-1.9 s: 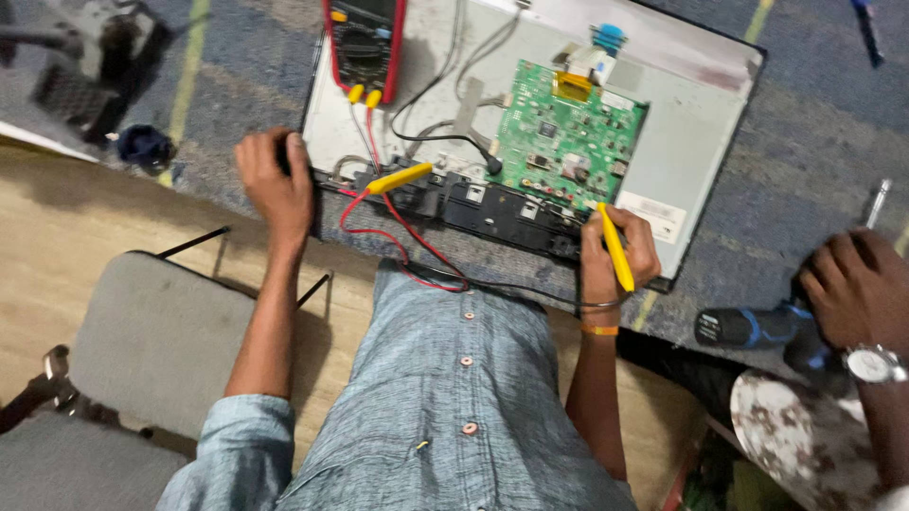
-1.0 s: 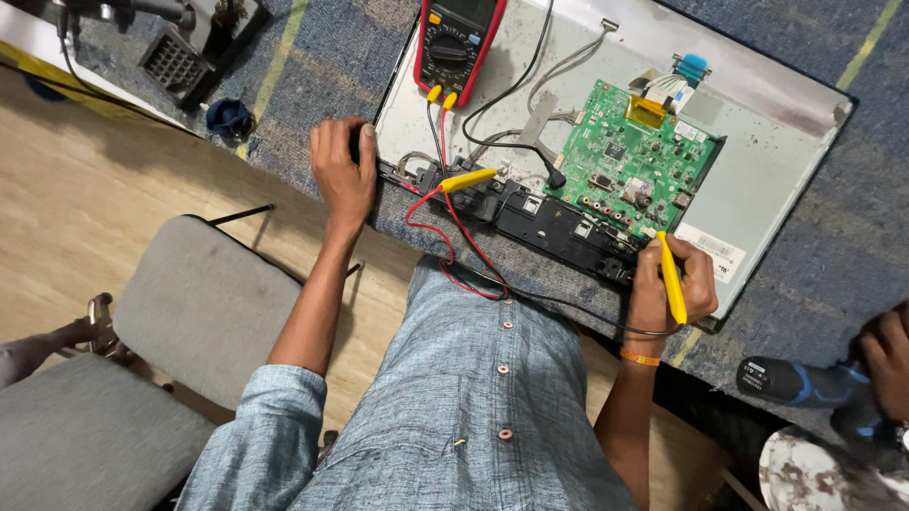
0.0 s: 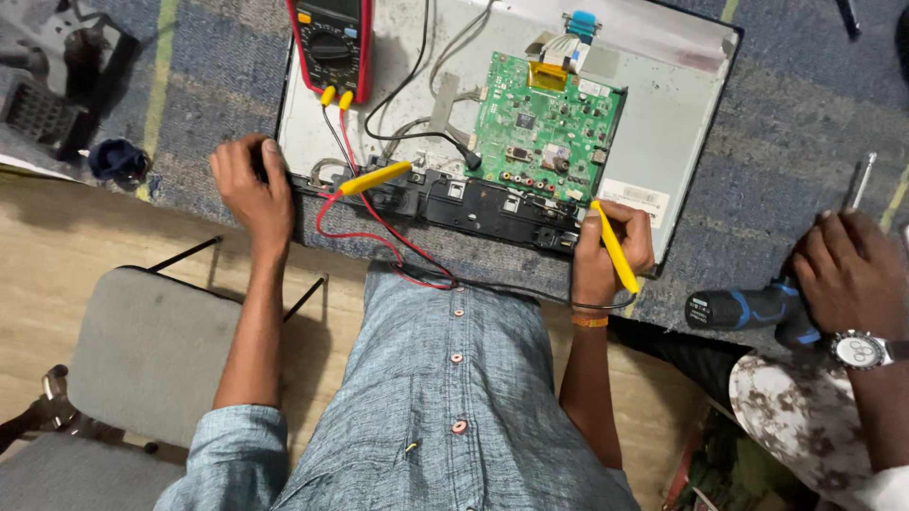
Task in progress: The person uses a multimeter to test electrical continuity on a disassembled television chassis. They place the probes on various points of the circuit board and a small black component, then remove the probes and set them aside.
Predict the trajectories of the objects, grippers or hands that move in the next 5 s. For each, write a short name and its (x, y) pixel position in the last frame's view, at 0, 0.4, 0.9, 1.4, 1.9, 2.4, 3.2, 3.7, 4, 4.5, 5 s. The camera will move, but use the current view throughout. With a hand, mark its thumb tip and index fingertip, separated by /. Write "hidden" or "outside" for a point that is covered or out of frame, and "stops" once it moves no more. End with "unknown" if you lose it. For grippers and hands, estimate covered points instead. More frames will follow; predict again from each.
yellow probe with black lead: (616, 248) (607, 245) (601, 247) (602, 249) (601, 249) (603, 249) (601, 246) (581, 168) (561, 163) (569, 156) (563, 147)
right hand: (597, 213)/(602, 210) (588, 212)/(593, 209) (582, 215)/(589, 212) (584, 217)/(591, 214) (583, 217)/(591, 215) (586, 218)/(592, 214) (584, 214)/(594, 210) (561, 136)/(569, 130) (542, 134)/(553, 126) (556, 133)/(566, 115) (548, 125)/(556, 117)

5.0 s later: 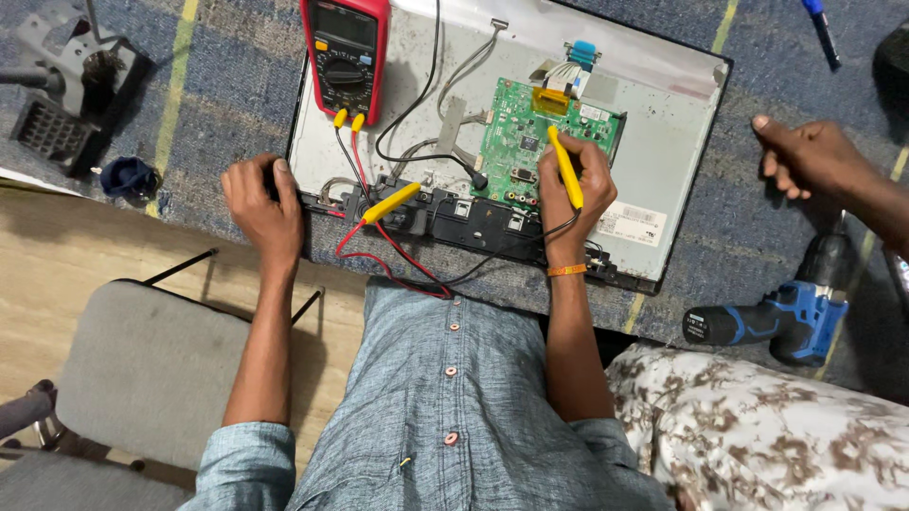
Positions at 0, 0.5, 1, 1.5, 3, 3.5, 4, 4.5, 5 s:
yellow probe with black lead: (567, 169) (562, 175) (564, 164) (565, 165) (579, 175) (588, 174) (581, 173) (573, 173) (590, 178)
right hand: (552, 147)/(560, 140) (547, 153)/(555, 146) (551, 145)/(559, 135) (552, 146)/(561, 135) (567, 151)/(574, 148) (575, 150)/(584, 150) (569, 149)/(577, 142) (562, 156)/(572, 144) (581, 154)/(587, 149)

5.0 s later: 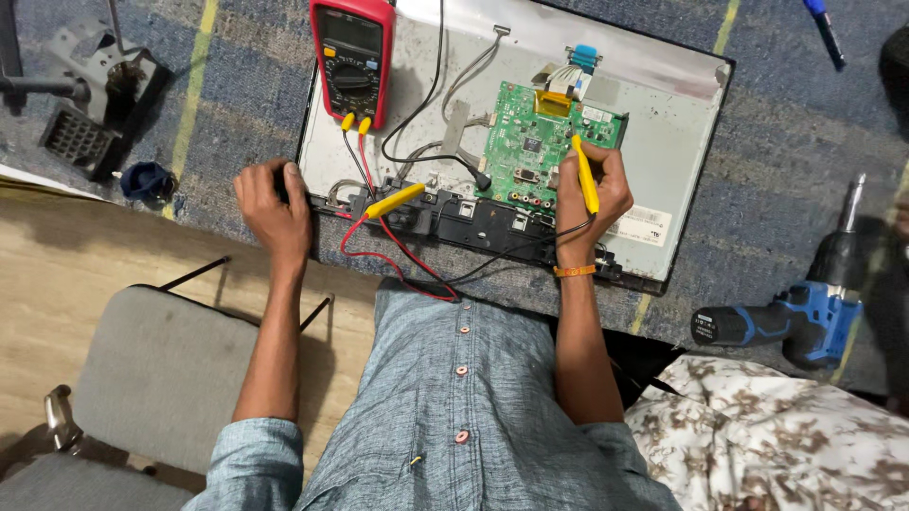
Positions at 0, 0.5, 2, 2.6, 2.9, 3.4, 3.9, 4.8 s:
yellow probe with black lead: (585, 176) (587, 175) (701, 291) (703, 291) (704, 287) (711, 293) (701, 291) (690, 279)
television chassis with green circuit board: (510, 142) (510, 142) (540, 147) (539, 147) (540, 147) (553, 142) (534, 153) (516, 164)
left hand: (289, 165)/(284, 166) (293, 175)/(285, 170) (298, 177)/(312, 193) (340, 215)/(355, 214) (332, 226)/(375, 229) (304, 232)/(354, 267) (288, 221)/(287, 184) (293, 220)/(292, 192)
right hand: (575, 153)/(582, 148) (574, 152)/(581, 150) (703, 264)/(709, 260) (701, 267)/(712, 260) (704, 264)/(710, 260) (713, 267)/(724, 263) (701, 269)/(711, 259) (690, 261)/(719, 251)

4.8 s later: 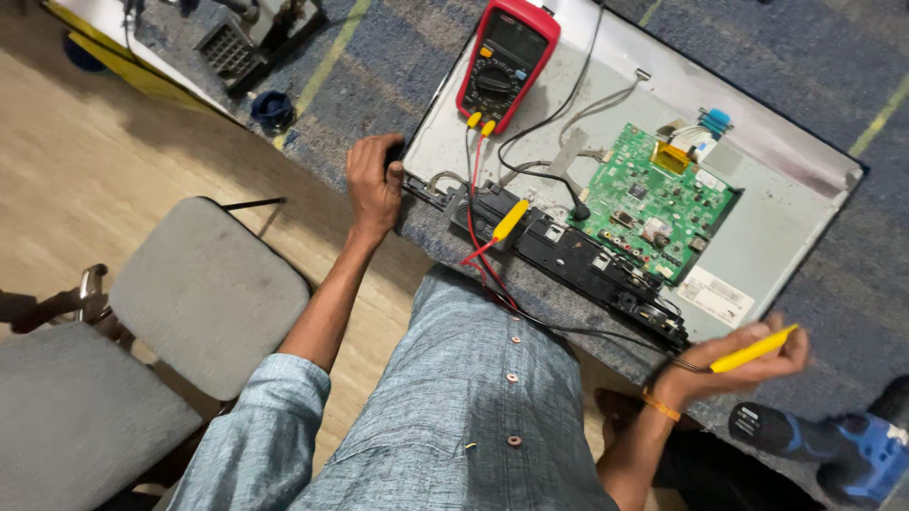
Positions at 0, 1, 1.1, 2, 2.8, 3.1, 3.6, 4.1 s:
yellow probe with black lead: (753, 349) (734, 214) (732, 208) (714, 201) (743, 219) (665, 263) (666, 323) (683, 315)
left hand: (398, 164)/(398, 140) (405, 159)/(404, 137) (403, 161)/(402, 138) (388, 172)/(424, 146) (414, 166)/(437, 137) (418, 165)/(440, 137) (420, 160)/(442, 134) (422, 158)/(442, 135)
right hand: (762, 331)/(791, 332) (728, 192)/(742, 191) (726, 185)/(738, 185) (704, 177)/(715, 177) (741, 198)/(749, 197) (657, 240)/(670, 236) (664, 293)/(683, 293) (684, 284)/(692, 289)

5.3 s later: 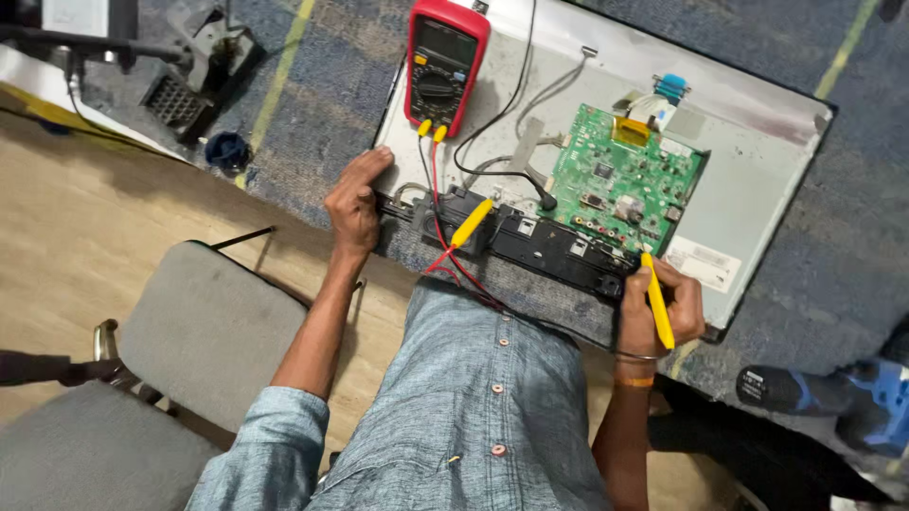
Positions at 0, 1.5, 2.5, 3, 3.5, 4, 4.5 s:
left hand: (365, 188)/(387, 158) (368, 178)/(391, 148) (371, 180)/(392, 151) (373, 173)/(393, 144) (373, 168)/(394, 143) (379, 174)/(398, 144) (402, 179)/(407, 143)
right hand: (647, 269)/(656, 272) (636, 261)/(648, 254) (640, 262)/(651, 259) (657, 263)/(669, 253) stops

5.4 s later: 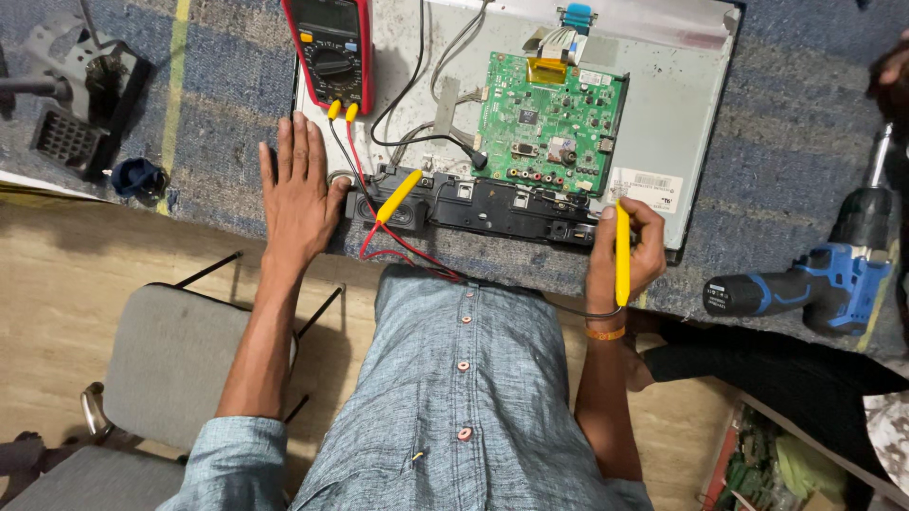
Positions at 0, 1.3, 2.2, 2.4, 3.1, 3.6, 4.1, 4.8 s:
yellow probe with black lead: (622, 253) (646, 258) (645, 240) (646, 232) (614, 214) (344, 285) (197, 311) outside
yellow probe with red lead: (399, 196) (399, 196) (399, 196) (399, 196) (399, 196) (352, 253) (217, 315) outside
red digital multimeter: (330, 51) (330, 51) (330, 51) (330, 51) (330, 51) (330, 51) (330, 51) (248, 22)
left hand: (348, 174)/(311, 125) (345, 173)/(310, 121) (355, 181)/(311, 122) (354, 180)/(312, 121) (414, 245)/(390, 181) (303, 268)/(345, 227) (174, 279)/(201, 277) outside
right hand: (612, 211)/(626, 204) (653, 216)/(656, 203) (638, 215)/(655, 207) (640, 219)/(661, 197) (594, 208)/(614, 195) (370, 296)/(330, 268) (387, 119)/(418, 47) (259, 13)/outside

